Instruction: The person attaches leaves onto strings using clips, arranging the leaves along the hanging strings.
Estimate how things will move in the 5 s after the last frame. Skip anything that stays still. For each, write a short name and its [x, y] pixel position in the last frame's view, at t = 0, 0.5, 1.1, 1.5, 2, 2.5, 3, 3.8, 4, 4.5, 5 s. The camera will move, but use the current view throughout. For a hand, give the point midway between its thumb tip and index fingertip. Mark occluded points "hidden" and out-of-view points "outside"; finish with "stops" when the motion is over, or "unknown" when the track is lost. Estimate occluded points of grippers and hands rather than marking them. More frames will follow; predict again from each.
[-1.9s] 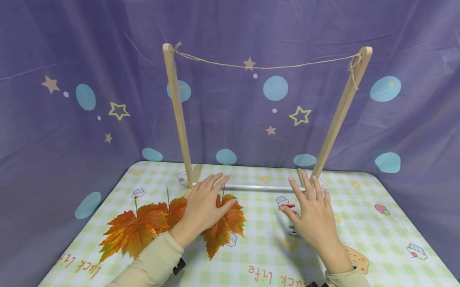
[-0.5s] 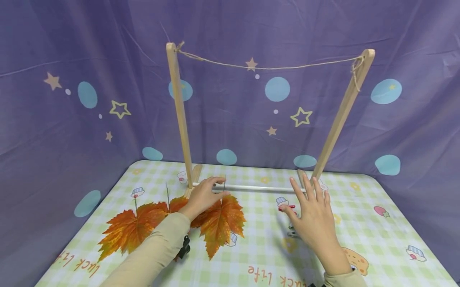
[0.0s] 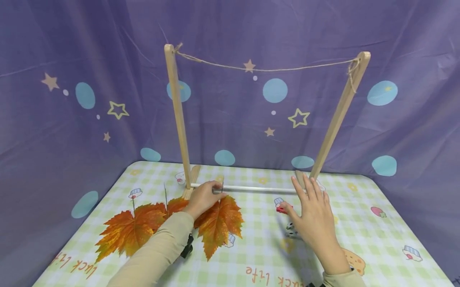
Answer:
orange maple leaf: [217, 222] [217, 222] [218, 221] [218, 218] [214, 214] [213, 208] [213, 199] [213, 186] [214, 183] [209, 174] [209, 164]
left hand: [220, 191] [217, 193] [218, 193] [218, 189] [214, 182] [208, 177] [207, 173] [204, 162] [204, 157] [202, 146] [203, 135]
right hand: [282, 190] [283, 189] [281, 195] [282, 203] [288, 217] [289, 227] [292, 232] [291, 236] stops

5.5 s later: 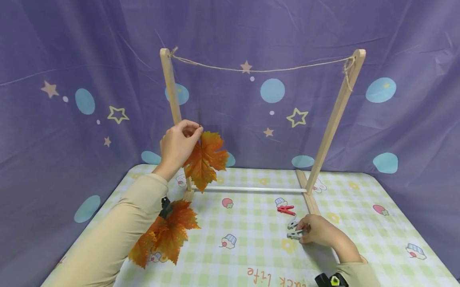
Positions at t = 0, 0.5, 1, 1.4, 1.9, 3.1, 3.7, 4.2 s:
orange maple leaf: [203, 158] [201, 152] [201, 148] [201, 145] [201, 144] stops
gray clothespin: [295, 234] [295, 235] [293, 221] [279, 199] [262, 165] [231, 98] [212, 72] [208, 57]
left hand: [196, 128] [194, 122] [194, 118] [194, 116] [195, 115] [196, 110] stops
right hand: [293, 237] [293, 236] [289, 221] [276, 198] [258, 165] [229, 96] [208, 70] [204, 54]

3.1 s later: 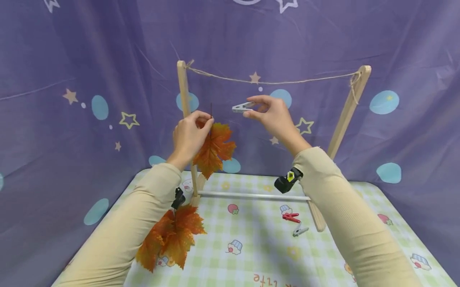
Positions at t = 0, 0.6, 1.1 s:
gray clothespin: [242, 108] [226, 83] [222, 70]
right hand: [239, 106] [222, 82] [218, 66]

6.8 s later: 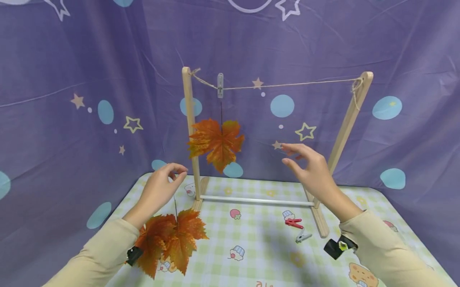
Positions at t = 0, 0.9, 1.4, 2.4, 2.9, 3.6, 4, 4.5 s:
orange maple leaf: [180, 238] [180, 238] [180, 238] [180, 237] [181, 237] [178, 230] [178, 224] [180, 218]
left hand: [182, 173] [177, 192] [175, 195] [170, 205] [170, 208] [170, 197] [170, 189] [172, 180]
right hand: [277, 153] [290, 193] [293, 213] [300, 234] [297, 235] stops

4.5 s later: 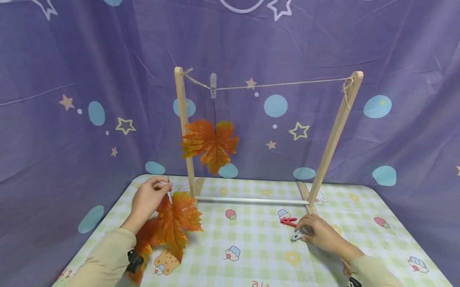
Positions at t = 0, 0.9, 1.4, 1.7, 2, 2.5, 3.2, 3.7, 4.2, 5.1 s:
orange maple leaf: [175, 220] [192, 217] [209, 211] [220, 207] [233, 199] [245, 194] [249, 176] [249, 162] [251, 153] [254, 149]
gray clothespin: [298, 235] [298, 235] [297, 235] [297, 235] [297, 234] [297, 235] [297, 235] [296, 235] [298, 232] [292, 205]
left hand: [166, 182] [184, 179] [205, 176] [216, 172] [229, 165] [242, 160] [252, 146] [253, 131] [249, 118] [250, 114]
right hand: [292, 235] [293, 235] [293, 234] [294, 234] [294, 234] [294, 233] [294, 233] [293, 233] [294, 229] [289, 204]

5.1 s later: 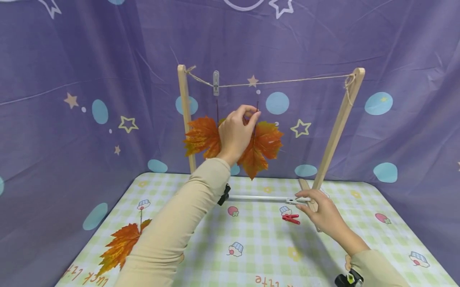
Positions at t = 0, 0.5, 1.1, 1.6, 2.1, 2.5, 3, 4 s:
gray clothespin: [295, 201] [287, 177] [279, 157] [274, 141] [271, 121] [269, 109] [264, 97] [259, 85]
left hand: [252, 111] [251, 112] [249, 109] [247, 108] [246, 106] stops
right hand: [292, 200] [285, 177] [277, 157] [274, 138] [269, 120] [268, 106] [263, 94] [260, 82]

